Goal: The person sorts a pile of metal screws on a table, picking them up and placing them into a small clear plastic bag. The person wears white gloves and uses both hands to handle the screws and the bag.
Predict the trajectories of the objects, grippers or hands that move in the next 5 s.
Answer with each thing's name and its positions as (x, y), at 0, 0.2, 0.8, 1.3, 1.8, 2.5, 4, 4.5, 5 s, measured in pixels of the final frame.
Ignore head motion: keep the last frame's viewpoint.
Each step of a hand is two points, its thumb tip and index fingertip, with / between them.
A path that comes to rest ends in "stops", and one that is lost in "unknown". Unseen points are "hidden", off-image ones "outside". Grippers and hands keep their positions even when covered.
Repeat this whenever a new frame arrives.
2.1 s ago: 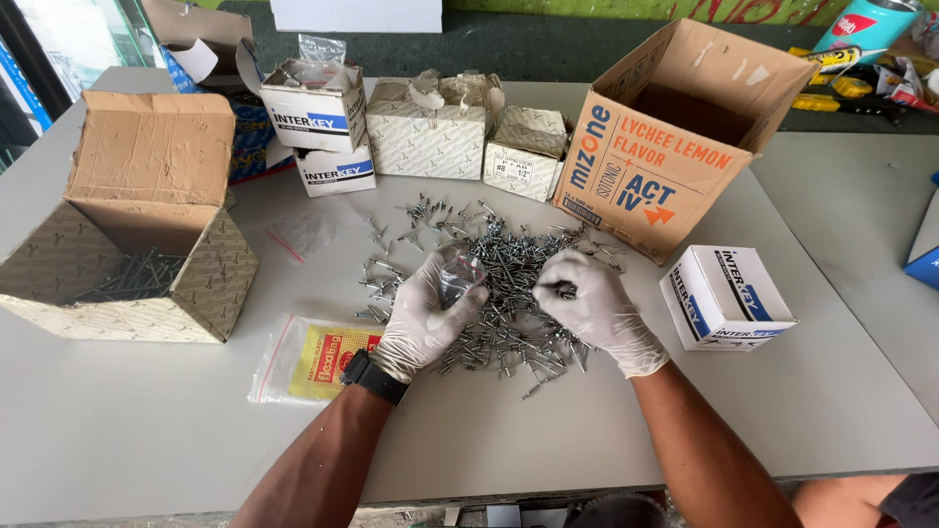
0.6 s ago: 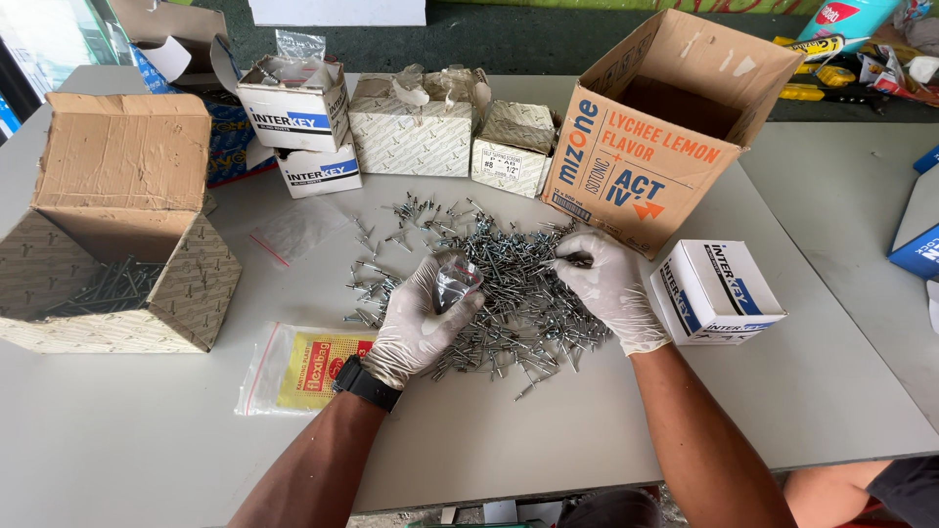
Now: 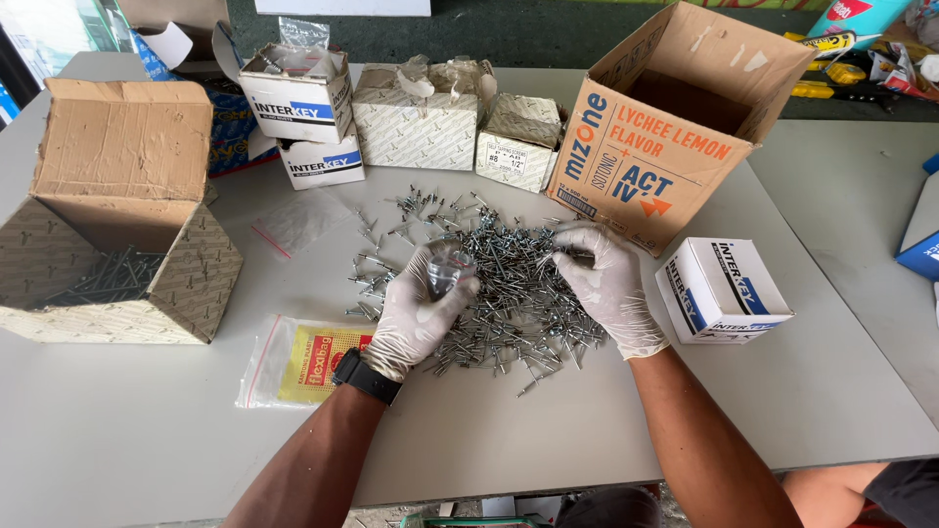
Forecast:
small clear plastic bag: (448, 268) (414, 254) (332, 237) (308, 241) (319, 240) (365, 244) (339, 228) (397, 248) (369, 235)
left hand: (479, 282)/(461, 243) (452, 257)/(435, 234) (364, 215)/(347, 201) (333, 219)/(306, 212) (352, 219)/(323, 221) (395, 231)/(384, 216) (373, 227)/(341, 203) (424, 260)/(408, 223) (407, 239)/(384, 217)
right hand: (555, 254)/(554, 241) (544, 259)/(536, 239) (508, 294)/(510, 287) (437, 307)/(435, 296) (402, 298)/(398, 291) (427, 261)/(424, 254) (397, 314)/(398, 309) (408, 239)/(409, 234) (430, 202)/(415, 193)

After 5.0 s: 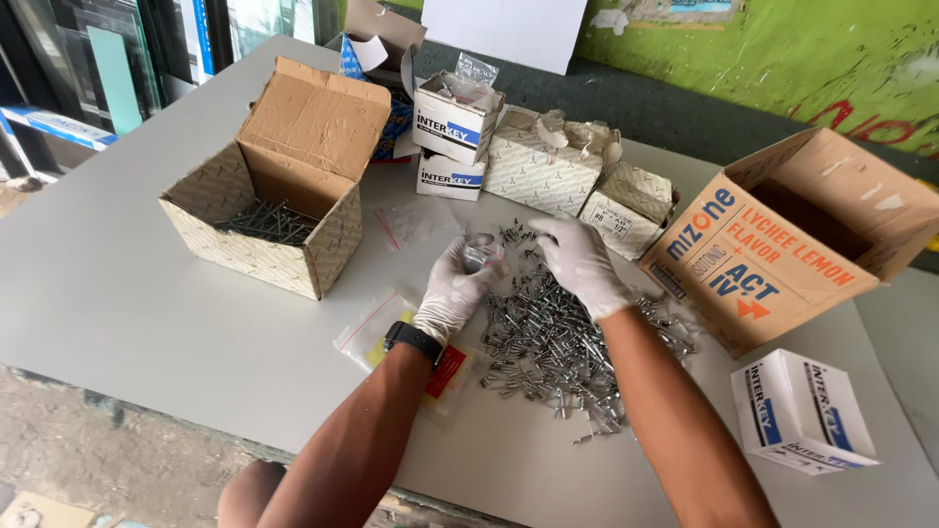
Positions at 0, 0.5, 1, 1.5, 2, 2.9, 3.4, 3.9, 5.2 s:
small clear plastic bag: (480, 254) (487, 254) (496, 260) (499, 262) (511, 266) stops
metal screw: hidden hidden hidden hidden hidden hidden hidden (590, 264) (570, 266)
left hand: (513, 267)/(496, 242) (514, 265)/(502, 249) (525, 275)/(512, 249) (517, 269)/(508, 243) (535, 280)/(524, 257) (538, 289)/(525, 260) (538, 284)/(529, 259) (540, 288)/(531, 261) (539, 293)/(530, 268)
right hand: (539, 240)/(527, 229) (522, 236)/(522, 224) (560, 237)/(558, 229) (537, 235)/(534, 227) (525, 245)/(525, 235) (587, 336)/(584, 330) (572, 279)/(571, 261) (569, 263)/(571, 255) (562, 274)/(558, 272)

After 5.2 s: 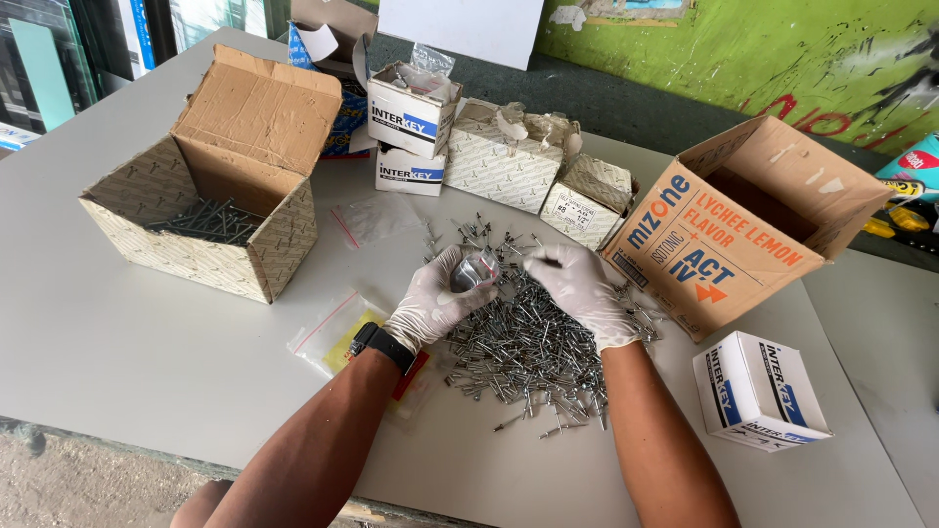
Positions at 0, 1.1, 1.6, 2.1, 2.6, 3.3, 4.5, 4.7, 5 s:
small clear plastic bag: (474, 268) (476, 273) (475, 271) (476, 270) (476, 270) (455, 259) stops
left hand: (503, 288)/(493, 263) (505, 288)/(495, 261) (506, 288)/(497, 261) (506, 287)/(498, 261) (507, 289)/(496, 260) (477, 266)/(468, 247) (479, 267)/(471, 248) stops
right hand: (525, 268)/(522, 267) (587, 296)/(581, 285) (604, 298)/(591, 282) (553, 280)/(550, 269) (561, 280)/(560, 272) (540, 307)/(543, 292) (506, 316)/(499, 310) (508, 318)/(500, 310) (519, 316)/(506, 311)

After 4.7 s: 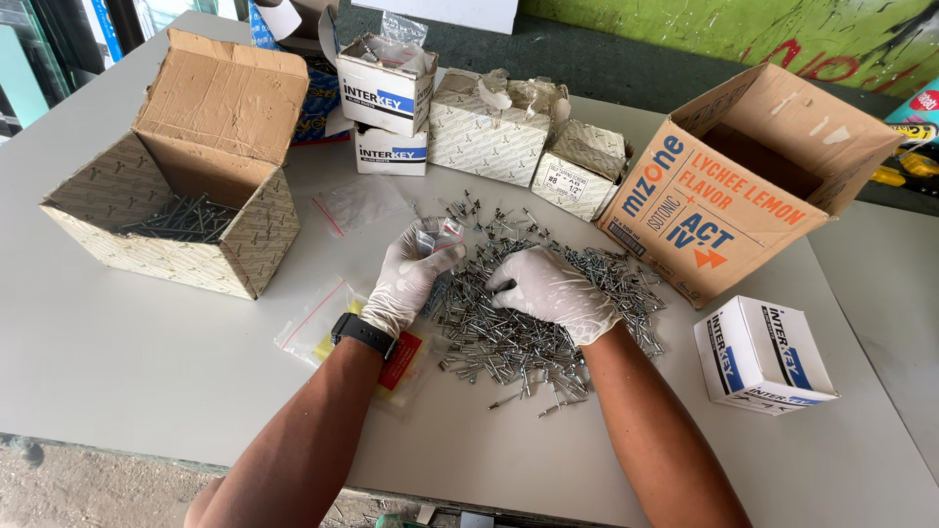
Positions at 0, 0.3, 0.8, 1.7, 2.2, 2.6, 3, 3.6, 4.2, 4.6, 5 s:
small clear plastic bag: (439, 241) (444, 243) (448, 244) (446, 242) (466, 257) stops
left hand: (465, 250)/(454, 226) (468, 253)/(457, 230) (472, 258)/(463, 230) (475, 257)/(462, 231) (495, 276)/(483, 245) stops
right hand: (497, 299)/(489, 291) (509, 295)/(496, 292) (508, 301)/(494, 296) (508, 290)/(496, 286) (503, 248)/(496, 241) (495, 299)/(495, 291) (498, 230)/(490, 233) (490, 307)/(486, 302) (520, 270)/(511, 268) (513, 266)/(505, 267) (511, 311)/(508, 311)

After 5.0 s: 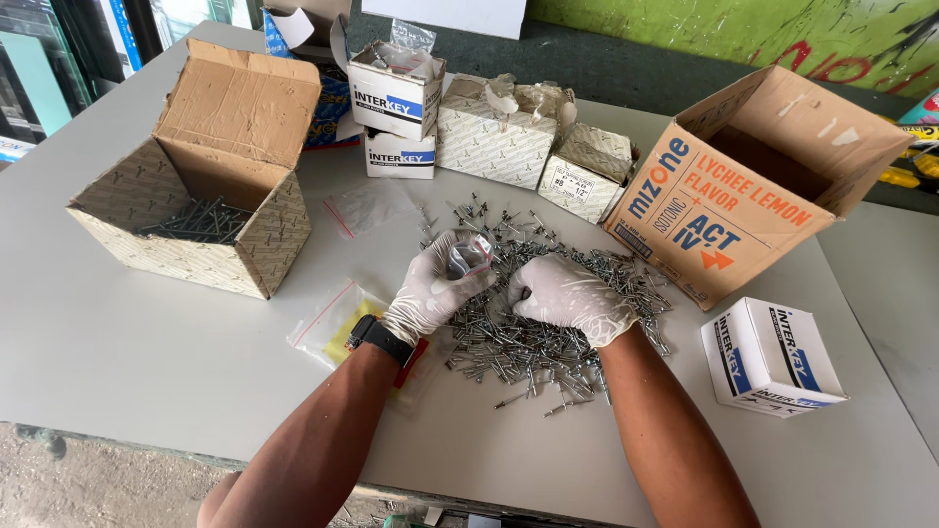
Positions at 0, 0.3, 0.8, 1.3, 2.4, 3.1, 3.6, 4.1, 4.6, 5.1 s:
right hand: (517, 311)/(514, 310) (507, 313)/(503, 312) (518, 266)/(516, 264) (513, 313)/(513, 309) (515, 306)/(504, 309) (513, 313)/(506, 312) (507, 272)/(503, 270) (507, 273)/(510, 269) (547, 296)/(539, 297) (550, 317)/(540, 313)

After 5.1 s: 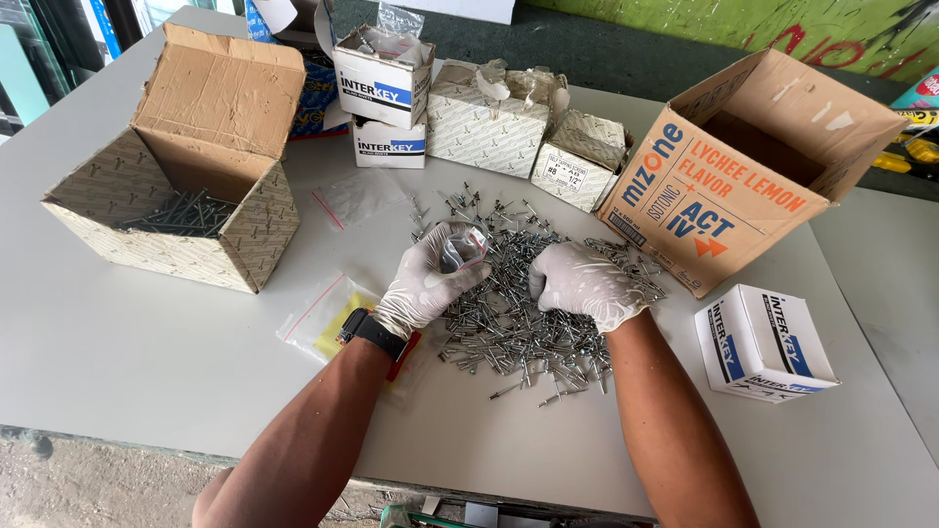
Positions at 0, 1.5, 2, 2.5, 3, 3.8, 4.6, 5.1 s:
metal screw: hidden hidden hidden (522, 286) (511, 240) hidden hidden hidden
right hand: (543, 307)/(534, 303) (524, 290)/(519, 290) (521, 298)/(517, 299) (531, 280)/(526, 279) (521, 231)/(517, 223) (545, 272)/(541, 260) (533, 275)/(524, 271) (529, 282)/(522, 278)

